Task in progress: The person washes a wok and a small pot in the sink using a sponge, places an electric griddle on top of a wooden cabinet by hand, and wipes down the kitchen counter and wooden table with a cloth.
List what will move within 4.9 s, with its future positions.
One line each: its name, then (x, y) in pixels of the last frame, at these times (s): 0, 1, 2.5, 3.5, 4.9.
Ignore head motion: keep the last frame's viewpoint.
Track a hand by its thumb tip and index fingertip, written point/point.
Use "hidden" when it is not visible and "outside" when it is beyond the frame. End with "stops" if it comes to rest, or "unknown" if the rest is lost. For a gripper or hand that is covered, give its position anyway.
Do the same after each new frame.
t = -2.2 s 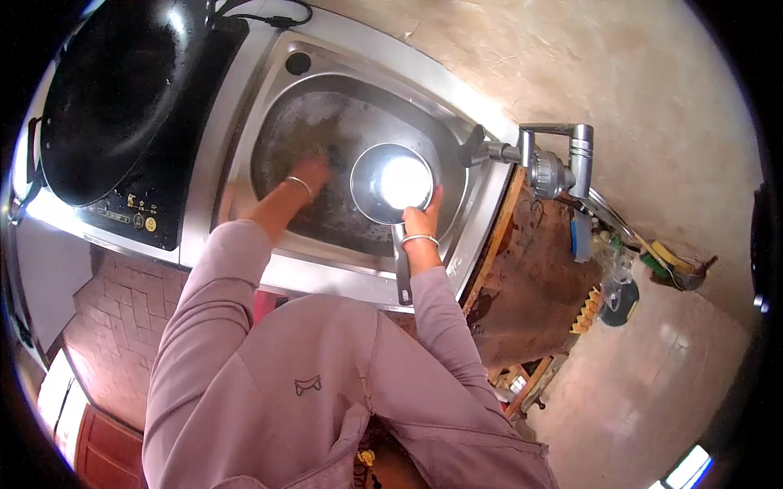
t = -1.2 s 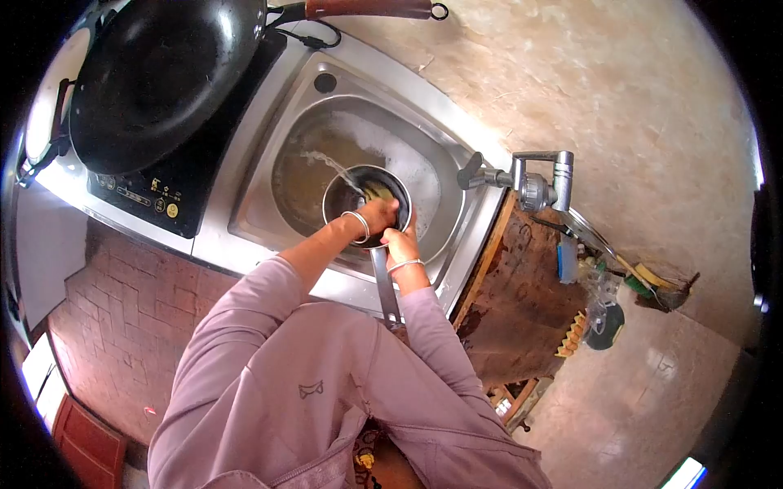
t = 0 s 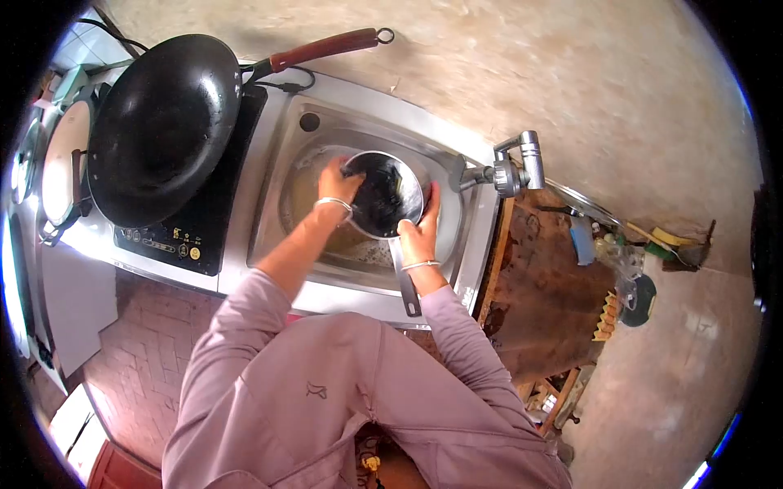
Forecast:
small steel saucepan: (380, 194) (396, 218) (388, 200) (396, 194) (450, 187)
yellow-green dish sponge: (383, 189) (326, 193) (322, 223) stops
chrome swivel faucet: (514, 171) (514, 171) (514, 171) (514, 171) (498, 152)
left hand: (362, 174)/(355, 162) (341, 220)/(339, 211) (365, 222)/(365, 208) (361, 241)/(356, 214) (409, 181)/(425, 145)
right hand: (402, 224)/(432, 184) (414, 234)/(436, 213) (428, 224)/(434, 188) (388, 221)/(380, 211) (470, 190)/(471, 163)

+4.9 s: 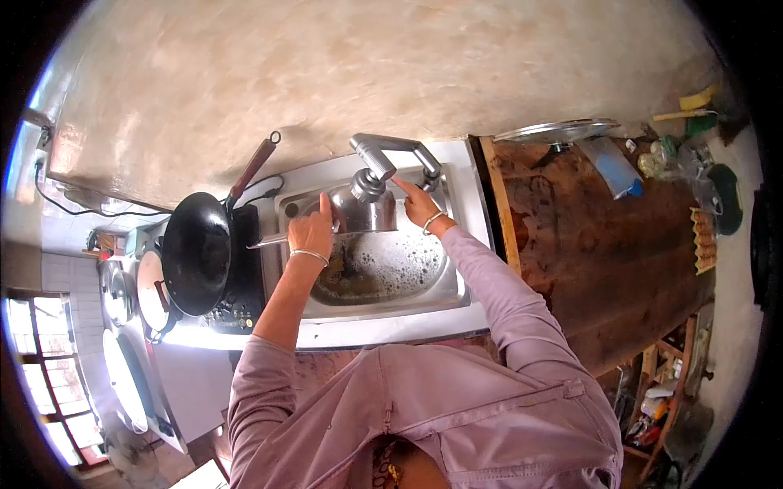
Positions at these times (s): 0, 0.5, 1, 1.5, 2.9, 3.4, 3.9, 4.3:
small steel saucepan: (363, 211) (374, 208) (375, 211) (353, 230) (365, 230) (324, 228) (265, 230) (203, 275)
left hand: (322, 226)/(321, 196) (327, 218)/(329, 192) (328, 214)/(335, 189) (314, 244)/(310, 218) (350, 258)/(353, 271) (318, 266)/(291, 233) (248, 267)/(222, 239) (232, 279)/(214, 251)
right hand: (408, 198)/(394, 177) (407, 203)/(393, 182) (411, 202)/(398, 184) (392, 216)/(384, 207) (403, 200)/(396, 198) (387, 190)/(386, 183) (392, 235)/(388, 226) (392, 247)/(388, 237)

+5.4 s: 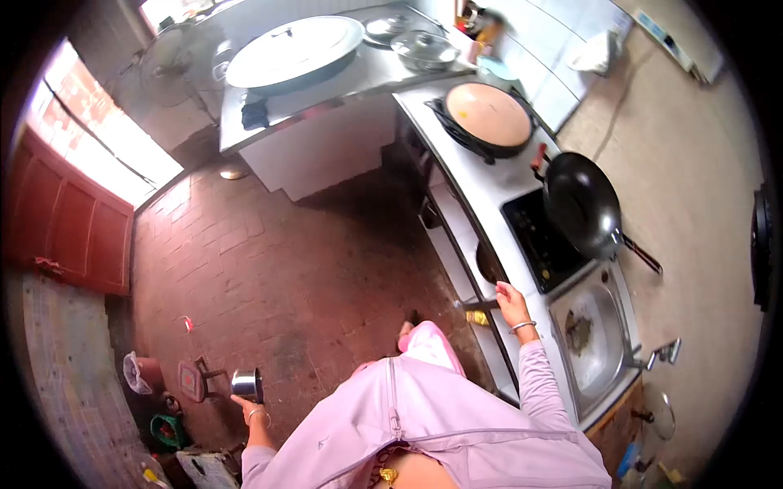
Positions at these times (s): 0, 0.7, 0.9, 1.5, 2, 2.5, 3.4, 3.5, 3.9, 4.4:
small steel saucepan: (246, 385) (221, 134) (270, 42) (297, 31) stops
left hand: (258, 399)/(234, 398) (230, 153)/(220, 150) (257, 65)/(251, 64) (298, 34)/(296, 33) (336, 59)/(340, 55) (414, 110)/(411, 111) (457, 70)/(458, 74) (462, 66)/(463, 71) (463, 71)/(464, 75) (458, 93)/(449, 94)
right hand: (497, 294)/(497, 283) (416, 163)/(417, 157) (415, 150)/(421, 146) (377, 184)/(389, 186) (382, 269)/(397, 270) (407, 309)/(417, 308) (474, 119)/(465, 123) (480, 113)/(473, 114) (485, 90)/(486, 91) (465, 122)/(470, 128)

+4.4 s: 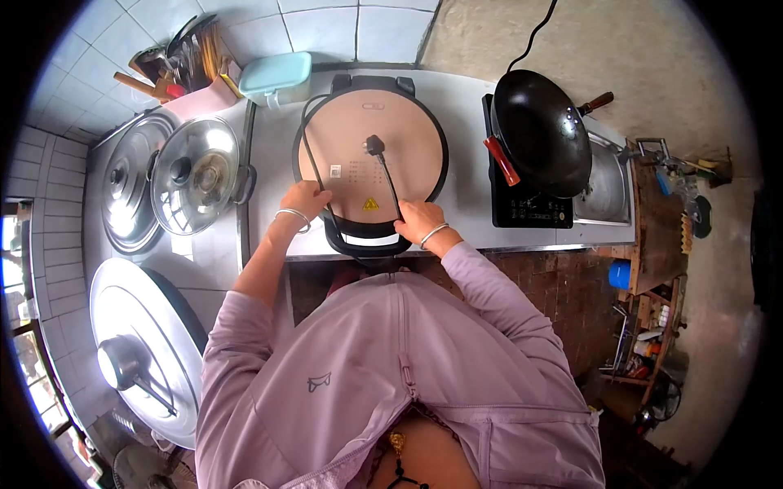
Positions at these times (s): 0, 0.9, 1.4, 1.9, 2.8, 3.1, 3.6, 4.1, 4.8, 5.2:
round pink and black electric griddle: (371, 158) (362, 174) (367, 250) (573, 345) (653, 411) (662, 422) (665, 448) (664, 475) (672, 481) (668, 487)
left hand: (329, 193)/(317, 201) (281, 162)/(298, 163) (271, 231)/(289, 218) (602, 342)/(592, 326) (678, 386)/(673, 383) (681, 393)/(678, 390) (679, 421)/(677, 419) (673, 463)/(672, 462) unknown
right hand: (397, 221)/(406, 216) (442, 168)/(440, 163) (484, 319)/(478, 291) (589, 430)/(590, 410) (641, 462)/(638, 457) (649, 468)/(648, 462) (654, 481)/(653, 478) outside unknown

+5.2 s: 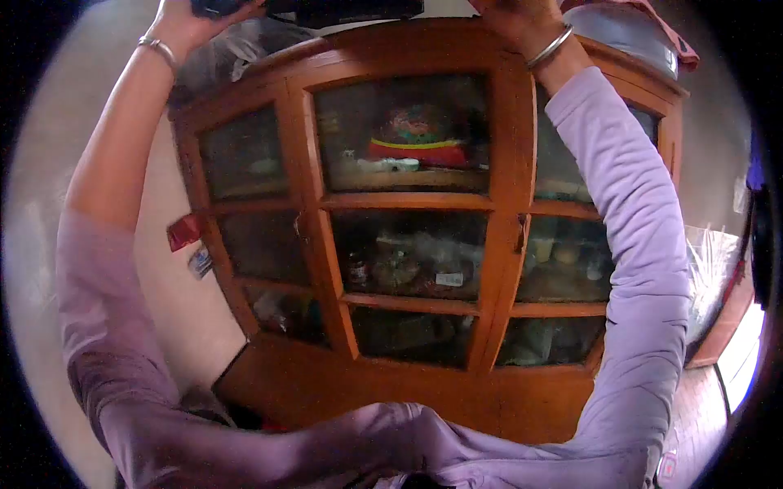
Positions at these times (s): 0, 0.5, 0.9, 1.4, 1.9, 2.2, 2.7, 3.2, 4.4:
round pink and black electric griddle: (343, 10) (361, 19) (364, 20) hidden hidden hidden hidden hidden hidden
left hand: outside outside (251, 3)/(282, 0) (300, 23)/(302, 26) unknown

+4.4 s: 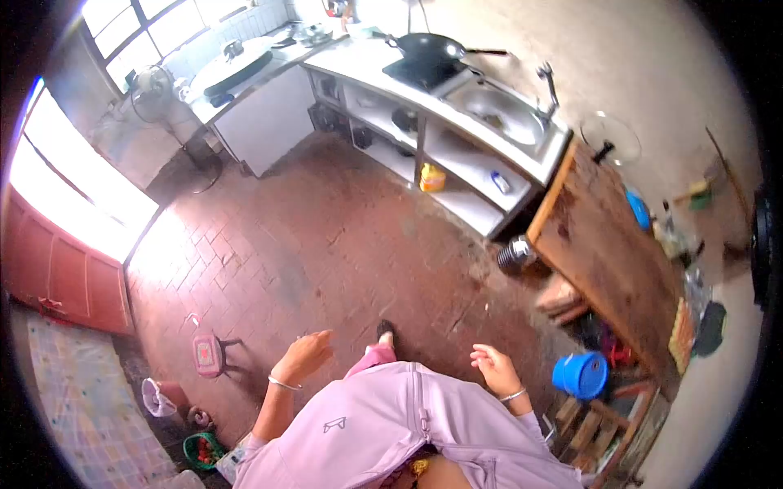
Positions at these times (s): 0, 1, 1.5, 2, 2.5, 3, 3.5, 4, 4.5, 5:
dark gray cloth: (220, 98) (220, 98) (220, 98) (220, 98) (261, 70) (326, 49) (342, 40) (377, 37) (433, 51) (441, 54)
left hand: (331, 348)/(329, 339) (279, 125)/(278, 126) (251, 85)/(251, 86) (224, 91)/(221, 90) (259, 68)/(260, 71) (326, 54)/(328, 49) (346, 43)/(343, 40) (382, 43)/(382, 40) (435, 52)/(442, 51) (438, 56)/(446, 56)
right hand: (480, 361)/(476, 348) (367, 84)/(365, 83) (328, 63)/(327, 64) (310, 44)/(310, 45) (301, 55)/(305, 56) (327, 68)/(333, 70) (355, 58)/(360, 61) (361, 52)/(366, 56) (348, 62)/(351, 67) (350, 62)/(355, 67)

